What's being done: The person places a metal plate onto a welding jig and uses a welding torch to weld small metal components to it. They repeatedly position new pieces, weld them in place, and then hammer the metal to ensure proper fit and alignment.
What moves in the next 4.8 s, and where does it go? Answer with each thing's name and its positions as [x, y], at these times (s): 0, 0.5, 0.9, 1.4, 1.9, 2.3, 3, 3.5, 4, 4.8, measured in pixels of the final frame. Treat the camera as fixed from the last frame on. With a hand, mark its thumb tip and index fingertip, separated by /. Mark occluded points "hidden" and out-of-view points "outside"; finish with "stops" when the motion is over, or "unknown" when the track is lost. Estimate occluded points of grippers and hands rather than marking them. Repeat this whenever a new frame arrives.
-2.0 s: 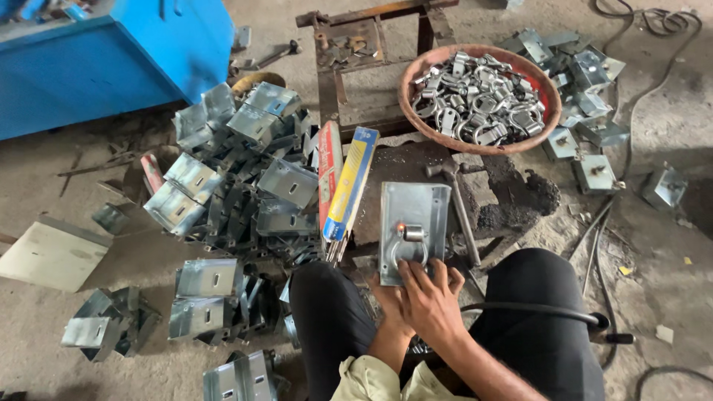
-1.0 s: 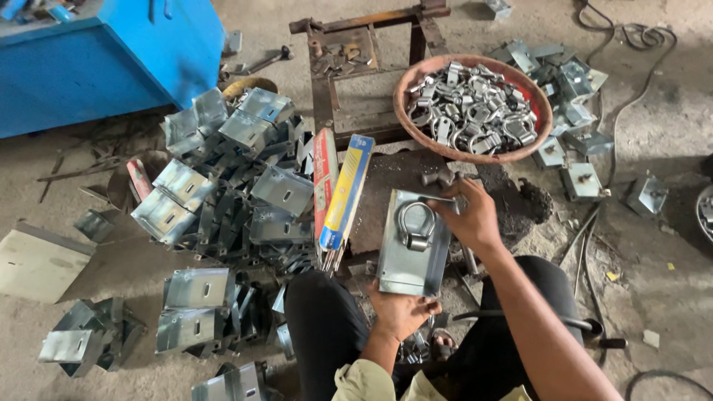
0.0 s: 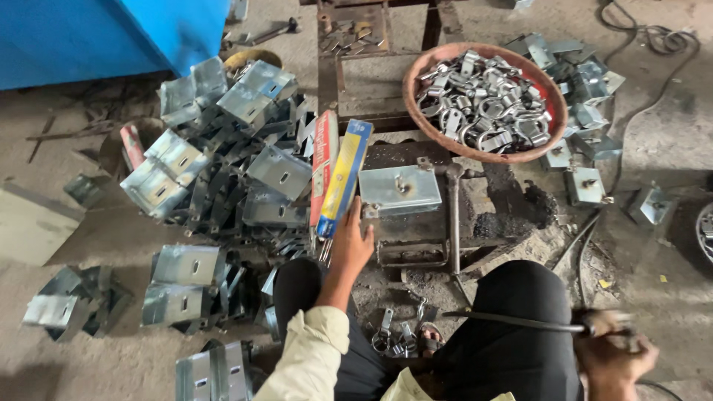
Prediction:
welding electrode holder: [610, 330] [530, 235] [511, 220] [558, 211] [565, 223] [566, 223] [574, 224] [568, 225] [512, 238] [266, 292]
left hand: [370, 226]/[354, 195] [416, 326]/[419, 318] [405, 312]/[407, 295] [410, 315]/[408, 300] [409, 315]/[406, 304] [414, 313]/[412, 299] [411, 316]/[406, 304] [410, 319]/[404, 309] [422, 313]/[415, 305] [413, 308]/[411, 302]
right hand: [637, 326]/[594, 311] [488, 263]/[537, 237] [457, 261]/[505, 228] [485, 277]/[537, 248] [484, 279]/[532, 250] [491, 280]/[528, 251] [505, 273]/[526, 249] [502, 275]/[525, 249] [462, 303]/[517, 255] [361, 329]/[353, 297]

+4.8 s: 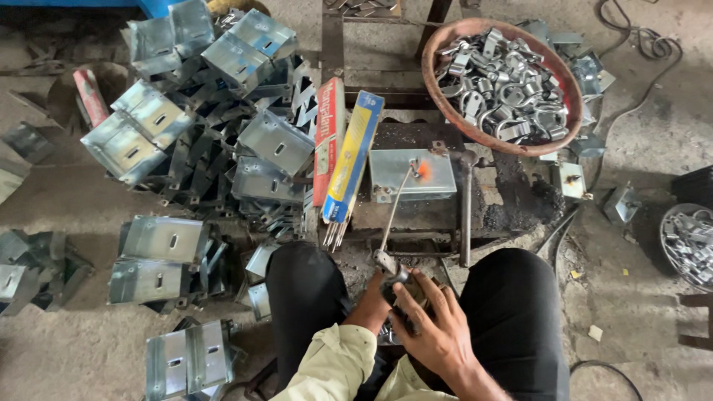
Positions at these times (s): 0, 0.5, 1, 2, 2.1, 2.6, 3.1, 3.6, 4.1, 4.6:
galvanized metal box with ring latch: [412, 175] [412, 175] [412, 175] [412, 175] [412, 175] [412, 175] [412, 175] [410, 188] [412, 217] [562, 1]
welding electrode holder: [401, 290] [390, 285] [384, 273] [376, 272] [375, 273] [550, 281] [575, 349] [565, 353] [557, 353] [551, 351]
left hand: [417, 294]/[414, 288] [418, 295]/[414, 288] [419, 295]/[415, 287] [421, 295]/[417, 284] [422, 296]/[417, 285] [413, 308]/[406, 295] [363, 219]/[352, 152] [377, 226]/[367, 166] [402, 232]/[377, 226] [547, 120]/[521, 94]
right hand: [393, 316]/[396, 285] [392, 313]/[388, 282] [388, 314]/[387, 269] [380, 312]/[378, 266] [381, 315]/[378, 267] [520, 304]/[578, 279] [600, 340]/[577, 325] [570, 341]/[545, 332] [564, 341]/[541, 332] [558, 341]/[537, 335]

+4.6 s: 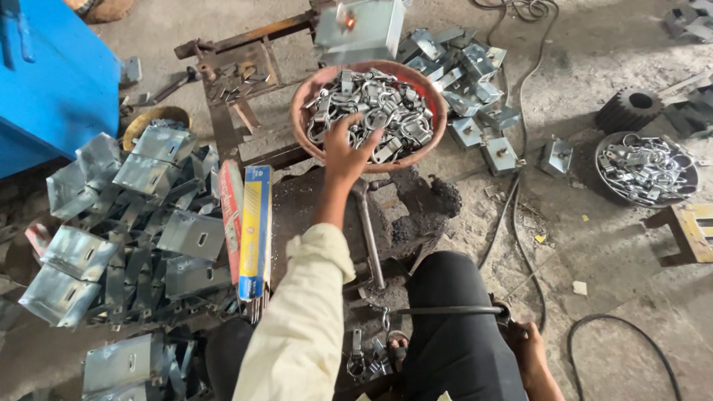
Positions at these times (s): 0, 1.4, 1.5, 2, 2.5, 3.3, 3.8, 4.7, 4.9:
slotted galvanized metal box: hidden outside outside outside outside [320, 217] [372, 121] [320, 249] [326, 280]
slotted galvanized metal box: hidden outside outside outside outside [270, 178] [337, 95] [323, 96] [323, 96]
left hand: [383, 134]/[363, 116] outside outside outside outside [334, 256]/[301, 191] [365, 154]/[360, 136] [339, 271]/[338, 268] [371, 295]/[354, 280]
right hand: [521, 317]/[502, 317] outside/[283, 381] outside/[297, 379] [341, 390]/[322, 378] outside/[291, 382] [368, 342]/[365, 300] [392, 320]/[388, 290] [411, 283]/[406, 258] [406, 171]/[403, 165]

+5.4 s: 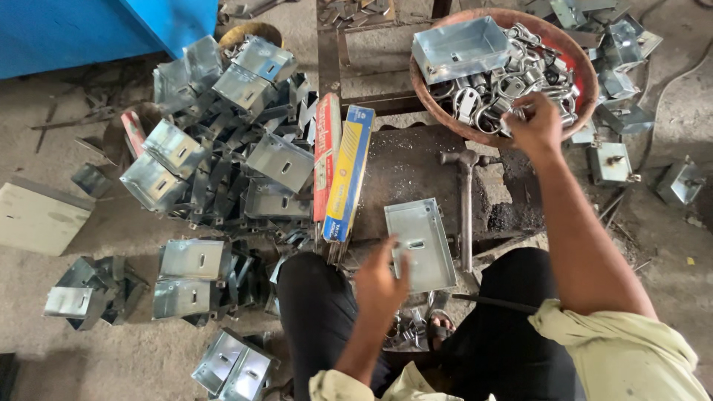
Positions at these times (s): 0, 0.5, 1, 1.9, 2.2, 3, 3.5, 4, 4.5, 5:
slotted galvanized metal box: [419, 245] [419, 245] [419, 245] [417, 238] [417, 238] [416, 234] [419, 237] [423, 215] [399, 179] [401, 177]
steel ring latch: [515, 117] [433, 244] [428, 221] [425, 248] [422, 242] [426, 240] [424, 241] hidden hidden hidden
steel-handled hammer: [466, 207] [466, 207] [466, 207] [468, 200] [492, 218] [497, 261] [490, 252] [498, 271] [464, 229] [434, 216]
left hand: [406, 251]/[396, 237] [445, 251]/[436, 222] [429, 223]/[427, 218] [421, 283]/[432, 270] [416, 279]/[424, 271] [431, 284]/[431, 264] [432, 288]/[429, 261] [424, 224]/[411, 224] [403, 140]/[398, 164] [404, 139]/[400, 164]
right hand: [509, 118]/[514, 107] [446, 243]/[437, 220] [427, 239]/[430, 228] [462, 246]/[471, 243] [487, 269]/[488, 262] [474, 288]/[481, 268] [483, 288]/[488, 280] [493, 292]/[516, 266] [458, 263]/[469, 248] [443, 245]/[448, 229]

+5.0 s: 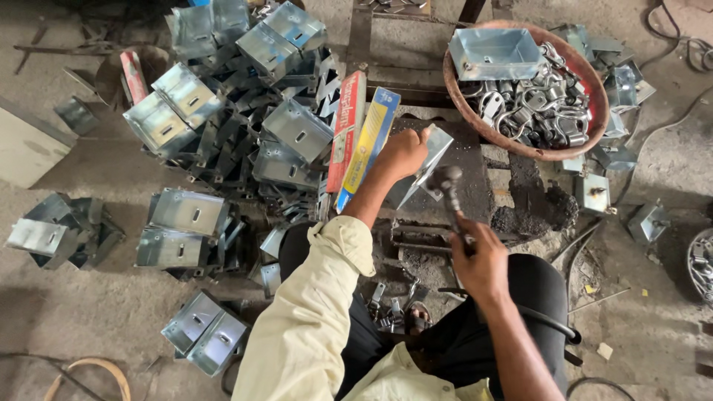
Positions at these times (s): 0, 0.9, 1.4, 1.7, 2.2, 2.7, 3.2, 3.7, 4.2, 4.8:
slotted galvanized metal box: [421, 165] [415, 166] [421, 153] [409, 162] [369, 178] [393, 187] [409, 195] [429, 206] [420, 178] [416, 180]
steel ring latch: hidden [411, 210] [411, 210] [411, 210] [408, 185] [412, 181] [433, 214] [414, 195] [426, 168] [420, 167]
steel-handled hammer: [455, 206] [484, 200] stops
left hand: [429, 128]/[417, 153] [399, 205]/[385, 213] [455, 184]/[424, 133] [413, 171]/[401, 148] [343, 179]/[353, 149] [366, 188]/[383, 179] [392, 185]/[394, 179] [411, 194]/[409, 186] [424, 166]/[421, 162] [421, 163]/[417, 160]
right hand: [454, 236]/[461, 221] [498, 212]/[509, 193] [611, 355]/[607, 363] [503, 259]/[503, 254] [402, 194]/[421, 181] [417, 189]/[417, 182] [432, 198]/[428, 188] [471, 184]/[441, 198] [579, 251]/[580, 254] [633, 374]/[591, 356]

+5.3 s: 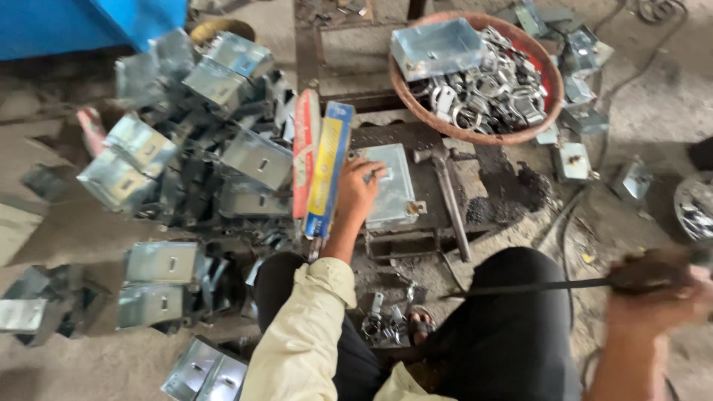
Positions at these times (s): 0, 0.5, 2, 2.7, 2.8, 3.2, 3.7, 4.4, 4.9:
welding electrode holder: [652, 276] [577, 255] [488, 266] [488, 264] [487, 264] [487, 264] [599, 291] [596, 346] [596, 346]
steel ring latch: [381, 175] hidden [383, 174] hidden hidden hidden [386, 177] [397, 174] [399, 170]
left hand: [385, 173]/[381, 166] [383, 175]/[383, 168] [379, 171]/[380, 169] [372, 176]/[377, 168] [374, 174]/[377, 170] [375, 175]/[381, 166] [377, 172]/[385, 167] [437, 220]/[370, 208] [353, 198]/[373, 194]
right hand: [693, 279]/[669, 255] [547, 255]/[612, 254] [458, 287]/[513, 263] [460, 285]/[509, 261] [458, 285]/[508, 259] [458, 283]/[507, 259] [587, 279]/[624, 272] [613, 321]/[609, 323] [523, 292]/[512, 283]

